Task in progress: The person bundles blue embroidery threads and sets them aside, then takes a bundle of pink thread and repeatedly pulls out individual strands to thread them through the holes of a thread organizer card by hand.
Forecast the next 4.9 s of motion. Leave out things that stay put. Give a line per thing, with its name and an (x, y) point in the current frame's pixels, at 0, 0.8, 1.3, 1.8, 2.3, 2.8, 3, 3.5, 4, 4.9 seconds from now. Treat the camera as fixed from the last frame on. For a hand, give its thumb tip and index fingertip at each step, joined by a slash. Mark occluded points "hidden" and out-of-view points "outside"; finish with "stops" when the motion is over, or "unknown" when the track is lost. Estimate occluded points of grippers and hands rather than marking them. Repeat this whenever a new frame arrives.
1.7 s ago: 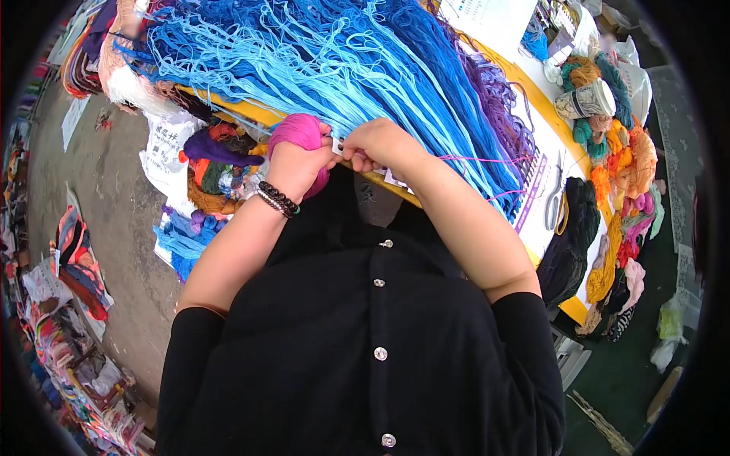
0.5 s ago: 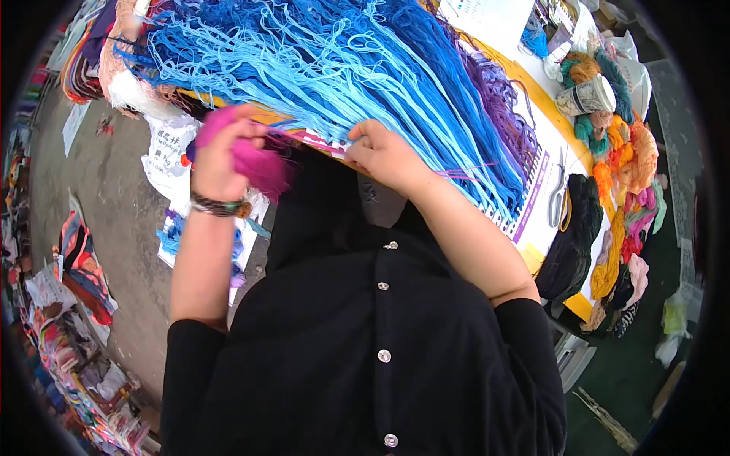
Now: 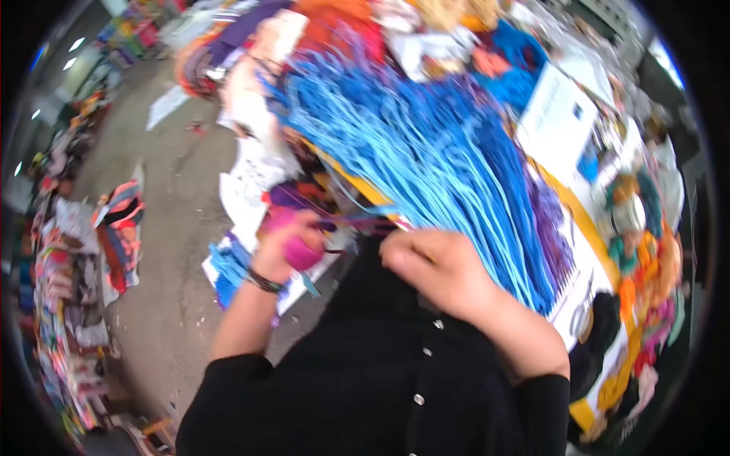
pink embroidery thread bundle: (294, 237) (338, 310) (324, 285) (365, 257) (386, 250) (388, 254) (389, 256) (387, 258) (385, 259) (396, 230)
left hand: (305, 224)/(316, 219) (352, 305)/(368, 305) (356, 295)/(367, 266) (395, 268)/(406, 245) (414, 263)/(424, 241) (415, 267)/(426, 243) (419, 271)/(429, 242) (416, 273)/(429, 244) (409, 272)/(424, 254) (422, 237)/(423, 235)

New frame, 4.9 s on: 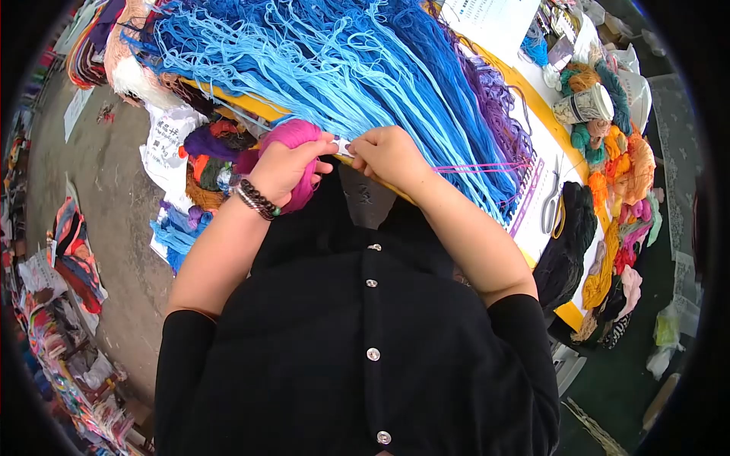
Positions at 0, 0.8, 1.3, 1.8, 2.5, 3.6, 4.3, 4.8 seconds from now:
pink embroidery thread bundle: (292, 142) (304, 129) (244, 136) (254, 165) (275, 173) (187, 186) (314, 135) (318, 132)
pink thread strand: (468, 169) (465, 168) (313, 132) hidden hidden hidden hidden hidden
pink thread strand: hidden hidden hidden hidden hidden (454, 147) (470, 169) (468, 163)
left hand: (326, 143)/(330, 140) (337, 126)/(336, 118) (248, 109)/(252, 94) (290, 171)/(302, 136) (310, 184)/(321, 149) (121, 170)/(119, 146) (358, 148)/(354, 140) (358, 148)/(354, 140)
right hand: (355, 147)/(356, 160) (362, 143)/(360, 141) (362, 149)/(362, 140) (310, 162)/(309, 165) (351, 161)/(344, 169) (636, 152)/(638, 151) (373, 152)/(370, 166) (369, 149)/(369, 162)

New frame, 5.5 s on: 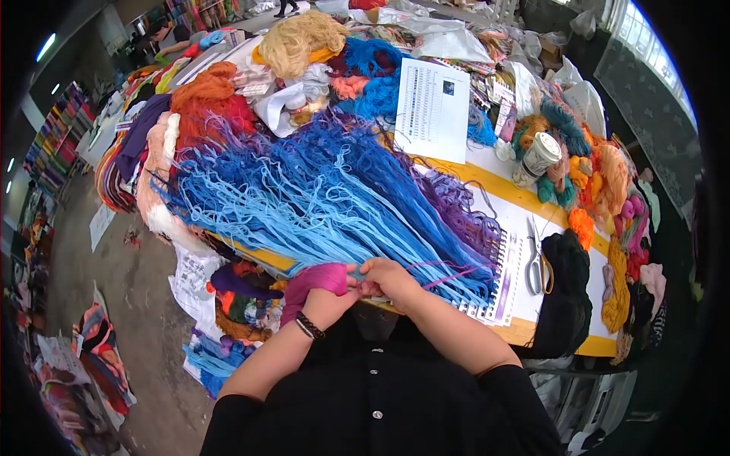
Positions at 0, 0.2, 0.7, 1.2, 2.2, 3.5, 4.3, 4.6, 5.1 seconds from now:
pink embroidery thread bundle: (317, 282) (289, 276) (271, 294) (299, 300) (225, 315) (322, 274) (271, 282) (263, 294) (320, 303)
pink thread strand: (443, 274) (333, 280) hidden hidden hidden hidden hidden hidden hidden
pink thread strand: hidden hidden hidden hidden (451, 269) (456, 285) (337, 281) hidden hidden
left hand: (354, 287)/(353, 268) (305, 268)/(308, 255) (289, 296)/(294, 280) (327, 307)/(331, 281) (180, 301)/(175, 280) (352, 281)/(346, 271) (256, 259)/(256, 242) (244, 271)/(253, 258) (347, 314)/(349, 284)
right hand: (365, 277)/(361, 273) (356, 285)/(359, 279) (337, 285)/(337, 283) (330, 299)/(330, 306) (613, 210)/(619, 205) (371, 279)/(371, 280) (369, 288)/(371, 279) (368, 284)/(370, 278) (345, 305)/(344, 311)

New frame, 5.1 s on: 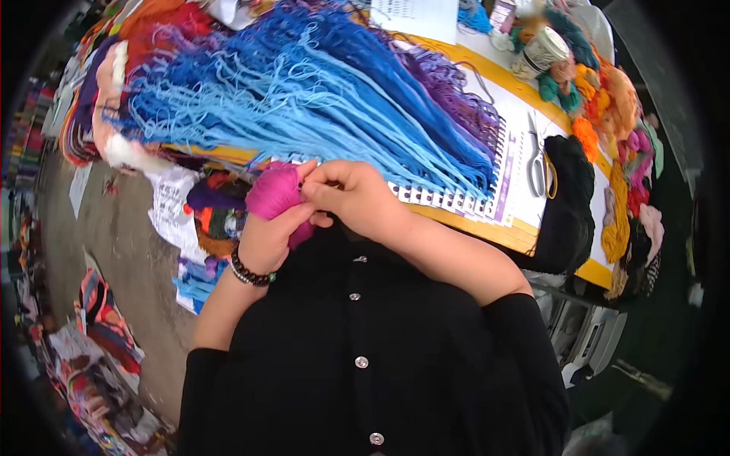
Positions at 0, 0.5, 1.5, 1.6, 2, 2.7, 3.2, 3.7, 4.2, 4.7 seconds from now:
pink embroidery thread bundle: (276, 192) (273, 200) (171, 244) (169, 247) (272, 186) (297, 167) (301, 170) (190, 197) (251, 222) (238, 165)
pink thread strand: hidden hidden (555, 144) (564, 162) (458, 167) (455, 167) (459, 167) (305, 170) hidden hidden
left hand: (311, 203)/(313, 164) (304, 204)/(312, 175) (84, 256)/(78, 244) (96, 252)/(91, 226) (308, 174)/(321, 169) (341, 168)/(339, 159) (349, 173)/(348, 154) (142, 173)/(146, 160) (270, 225)/(283, 210) (266, 169)/(272, 142)
right hand: (309, 191)/(308, 199) (314, 192)/(312, 195) (633, 147)/(632, 143) (633, 129)/(631, 120) (353, 177)/(353, 187) (350, 172)/(355, 181) (365, 163)/(358, 156) (353, 173)/(354, 166) (238, 178)/(237, 173) (383, 97)/(393, 76)

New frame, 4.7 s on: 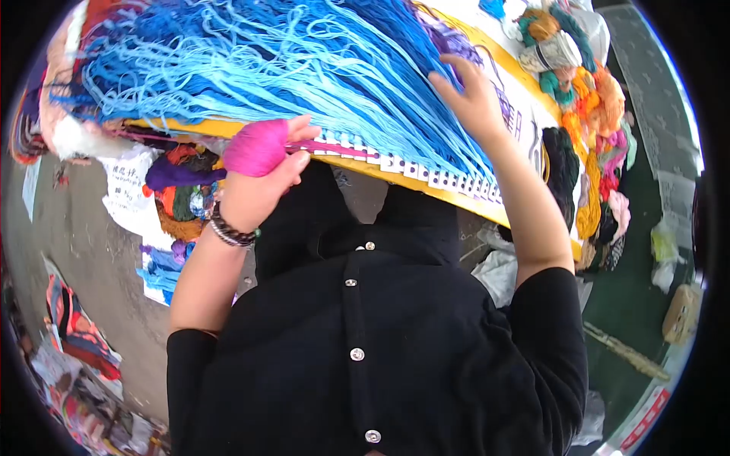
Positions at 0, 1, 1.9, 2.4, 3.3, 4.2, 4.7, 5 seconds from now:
pink embroidery thread bundle: (259, 148) (247, 146) (308, 138) (300, 138) (333, 86) (295, 215) (348, 210) (342, 206)
left hand: (303, 155)/(309, 118) (282, 136)/(285, 115) (341, 150)/(350, 122) (331, 142)/(337, 127) (364, 94)/(371, 79) (274, 185)/(302, 140) (389, 226)/(391, 175) (382, 210)/(385, 176)
right hand: (433, 79)/(443, 58) (356, 122)/(352, 90) (461, 112)/(476, 97) unknown

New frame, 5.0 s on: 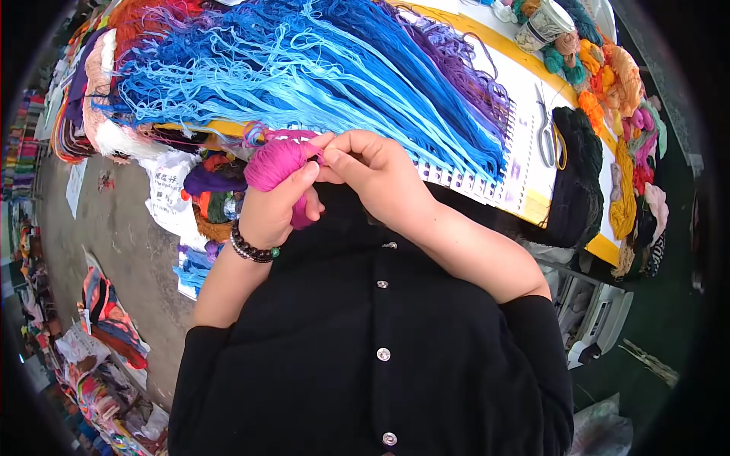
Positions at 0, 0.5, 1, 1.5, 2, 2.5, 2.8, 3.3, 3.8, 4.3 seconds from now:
pink embroidery thread bundle: (279, 165) (261, 180) (273, 171) (308, 144) (313, 141) (313, 136) (301, 134) (225, 162) (297, 170) (312, 175)
pink thread strand: (318, 153) (357, 151) (499, 148) (483, 156) (482, 156) (479, 161) (469, 166) (312, 137) hidden hidden
left hand: (313, 168)/(325, 141) (254, 161)/(273, 131) (281, 150)/(299, 134) (338, 139)/(341, 138) (359, 149)/(354, 136) (355, 134)/(354, 124) (333, 136)/(332, 120) (219, 132)/(229, 119) (336, 181)/(339, 140) (357, 185)/(357, 142)
right hand: (330, 152)/(324, 162) (481, 111)/(455, 102) (417, 143)/(411, 139) (374, 149)/(373, 161) (371, 148)/(370, 160) (376, 147)/(374, 144) (372, 148)/(371, 144) (362, 149)/(364, 145) (334, 169)/(332, 179) (347, 162)/(345, 177)

